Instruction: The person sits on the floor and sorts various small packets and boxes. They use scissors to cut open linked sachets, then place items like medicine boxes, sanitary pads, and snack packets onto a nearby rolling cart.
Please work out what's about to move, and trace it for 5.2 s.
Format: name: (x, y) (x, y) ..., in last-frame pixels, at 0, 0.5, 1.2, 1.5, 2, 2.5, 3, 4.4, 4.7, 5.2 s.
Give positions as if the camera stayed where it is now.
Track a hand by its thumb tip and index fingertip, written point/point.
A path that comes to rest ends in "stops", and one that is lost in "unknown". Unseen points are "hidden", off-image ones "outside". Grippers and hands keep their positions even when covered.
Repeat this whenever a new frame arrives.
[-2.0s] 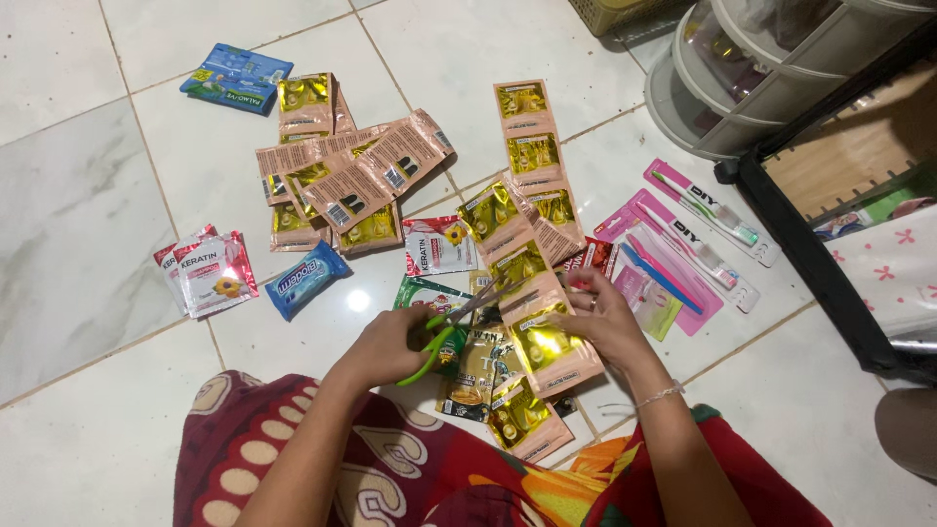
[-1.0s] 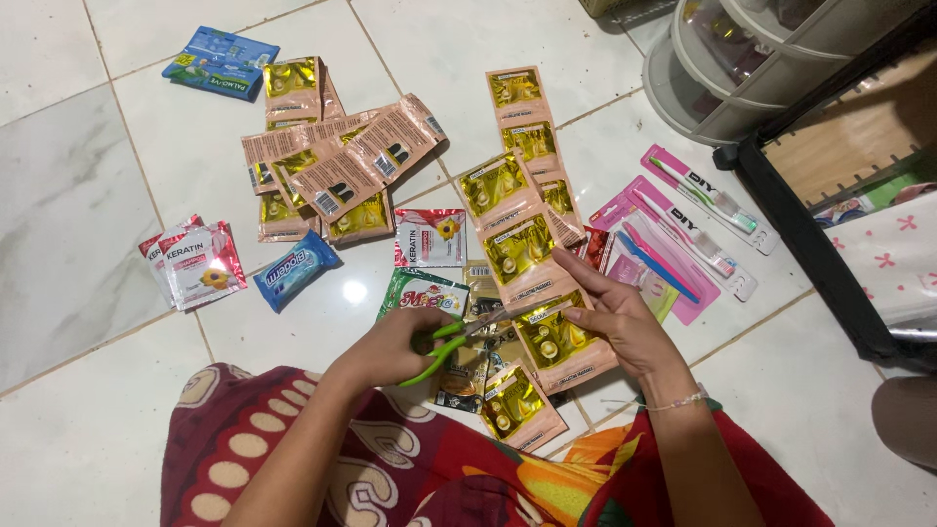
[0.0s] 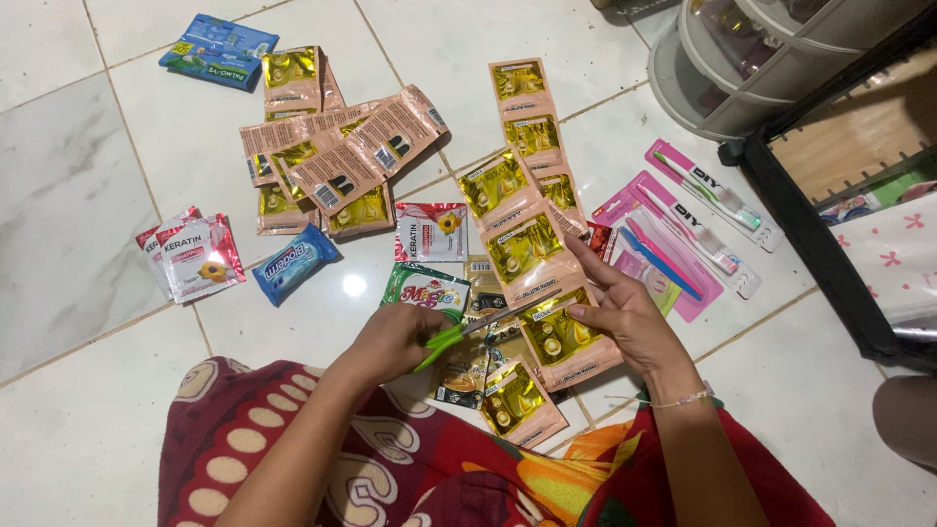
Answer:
green-handled scissors: (463, 332) (468, 336) (469, 336) (473, 336) (475, 333) (449, 289) (439, 286) outside (395, 80) (434, 362)
strip of peach and gold sachets: (523, 246) (515, 248) (515, 249) (514, 248) (512, 217) (526, 190) (534, 198) (478, 127) (404, 167) (403, 173)
single peach and gold sachet: hidden hidden hidden (554, 359) (546, 365) (527, 333) stops
left hand: (445, 348)/(452, 339) (461, 354)/(463, 342) (456, 345)/(456, 339) (462, 353)/(469, 339) (464, 347)/(468, 344) (454, 324)/(443, 300) (454, 322)/(434, 309) (327, 30)/(322, 16) (315, 263)/(296, 268) (465, 369)/(460, 359)
right hand: (568, 315)/(569, 241) (552, 324)/(568, 227) (554, 324)/(602, 221) (544, 330)/(588, 227) (541, 335)/(567, 234) (561, 288)/(570, 266) (570, 241)/(571, 246) (617, 307)/(619, 286) (572, 315)/(578, 317) (601, 307)/(594, 287)

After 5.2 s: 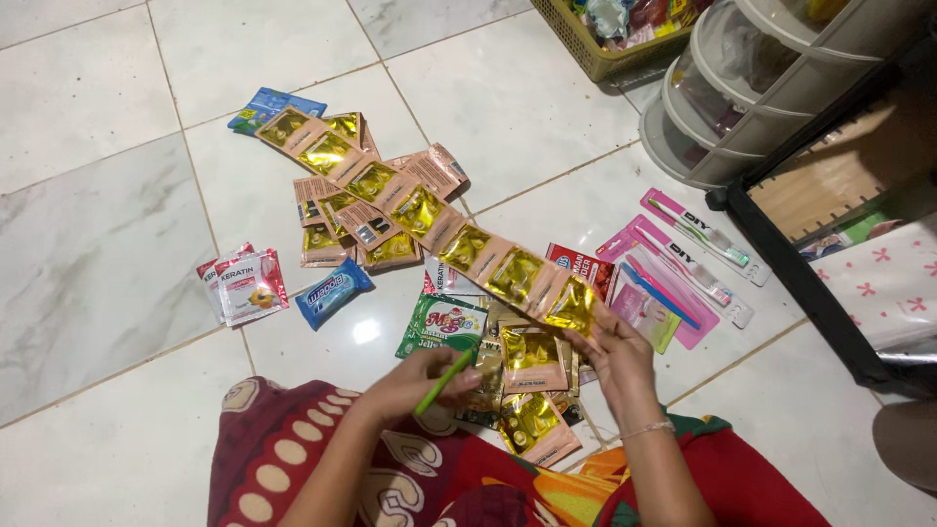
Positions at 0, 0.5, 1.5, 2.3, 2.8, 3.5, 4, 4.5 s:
green-handled scissors: (451, 375) (488, 365) (501, 347) (504, 344) (504, 346) (498, 351) (494, 352) (472, 316)
single peach and gold sachet: hidden hidden hidden hidden (556, 285) (544, 293) (540, 301) (538, 331)
left hand: (478, 378)/(473, 375) (488, 392)/(487, 385) (485, 373)/(488, 359) (494, 363)/(493, 350) (510, 366)/(500, 364) (513, 360)/(503, 359) (512, 356)/(504, 358) (487, 334)/(473, 336)
right hand: (599, 332)/(593, 314) (601, 321)/(600, 302) (593, 320)/(593, 304) (590, 324)/(590, 306) (590, 324)/(591, 307) (578, 333)/(577, 318) (575, 342)/(571, 323) (575, 334)/(579, 334)

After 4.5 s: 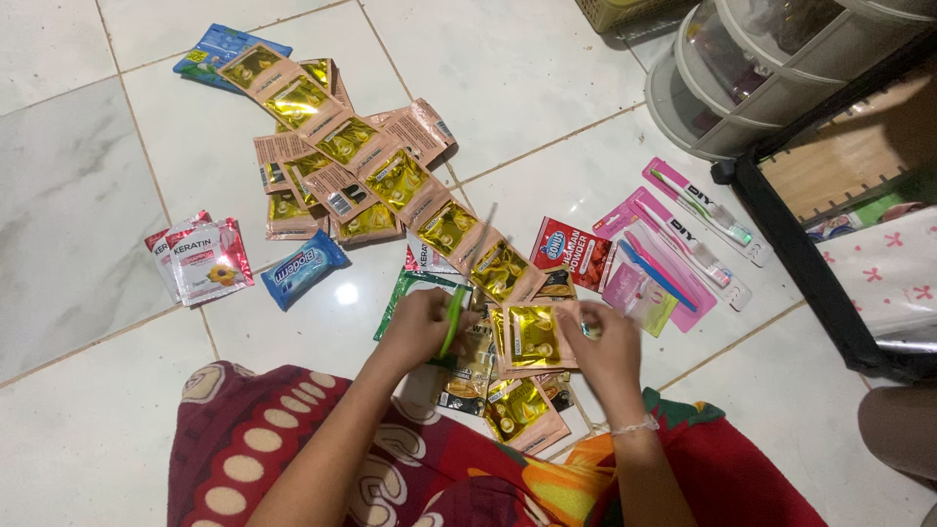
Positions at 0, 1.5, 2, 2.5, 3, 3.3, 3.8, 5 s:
green-handled scissors: (460, 296) (472, 348) (485, 358) (490, 340) (475, 333) (475, 341) (466, 335) (464, 330)
strip of peach and gold sachets: (392, 179) (430, 182) (444, 190) (442, 204) (447, 209) (449, 213) (461, 196) (483, 194)
left hand: (476, 317)/(461, 317) (502, 353)/(482, 356) (509, 372)/(483, 390) (492, 363)/(484, 363) (457, 354)/(454, 339) (457, 357)/(454, 330) (446, 358)/(450, 341) (457, 355)/(454, 338)
right hand: (570, 316)/(575, 316) (595, 285)/(586, 271) (611, 306)/(604, 288) (596, 319)/(592, 302) (584, 327)/(582, 272) (563, 335)/(554, 297) (551, 328)/(536, 281) (564, 316)/(566, 244)

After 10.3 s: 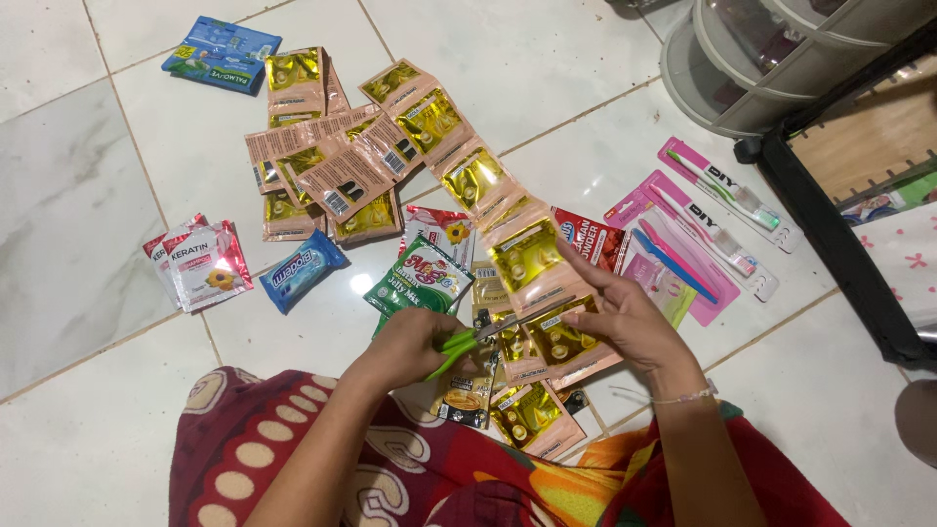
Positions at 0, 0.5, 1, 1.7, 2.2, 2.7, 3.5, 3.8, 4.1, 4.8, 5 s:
green-handled scissors: (477, 337) (477, 336) (478, 334) (477, 338) (479, 338) (459, 333) (451, 305) (438, 282) (457, 294) (426, 294) (446, 310)
strip of peach and gold sachets: (480, 187) (476, 186) (472, 181) (470, 180) (470, 178) (468, 179) (474, 195) (489, 207) (520, 233) (546, 232) (547, 233)
single peach and gold sachet: (568, 335) (566, 339) (569, 331) (554, 351) (557, 349) (590, 346) stops
left hand: (471, 359)/(469, 346) (475, 361)/(469, 348) (477, 365)/(469, 346) (473, 349)/(478, 340) (478, 361)/(475, 348) (458, 357)/(447, 347) (456, 322)/(437, 314) (456, 297)/(439, 283) (471, 317)/(456, 295) (448, 331)/(438, 300) (448, 355)/(447, 307)
right hand: (564, 324)/(562, 244) (554, 328)/(550, 245) (582, 306)/(570, 263) (561, 323)/(542, 281) (563, 325)/(546, 278) (582, 310)/(570, 269) (566, 310)/(553, 274) (566, 318)/(553, 282) (560, 291)/(548, 277) (621, 252)/(598, 249) (622, 252)/(598, 247)

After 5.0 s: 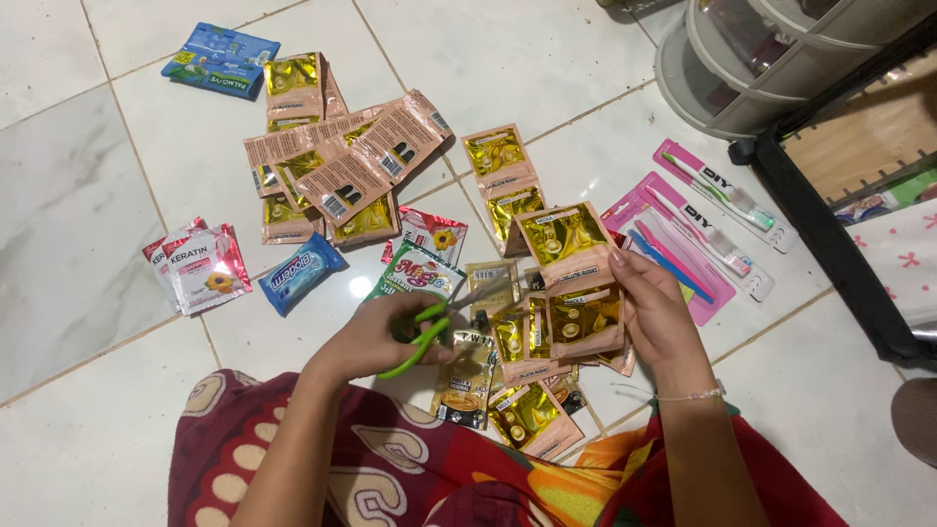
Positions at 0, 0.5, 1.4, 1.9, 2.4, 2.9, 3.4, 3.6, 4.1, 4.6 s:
green-handled scissors: (445, 313) (462, 330) (465, 329) (467, 329) (468, 331) (468, 336) (471, 337) stops
strip of peach and gold sachets: (545, 237) (540, 241) (538, 246) (536, 246) (536, 244) (535, 246) (532, 246) (524, 251) (512, 248) (509, 248)
left hand: (446, 358)/(446, 311) (440, 340)/(450, 318) (446, 343)/(451, 320) (453, 343)/(455, 318) (451, 344)/(460, 316) (448, 346)/(463, 329) (457, 357)/(461, 346) (464, 355)/(468, 339) (459, 354)/(470, 326) (460, 350)/(471, 332)
right hand: (620, 257)/(596, 252) (606, 268)/(583, 258) (596, 276)/(572, 262) (596, 272)/(568, 263) (594, 270)/(566, 264) (592, 272)/(564, 265) (589, 273)/(562, 269) (581, 272)/(554, 263) (570, 323)/(553, 276) (566, 326)/(549, 279)

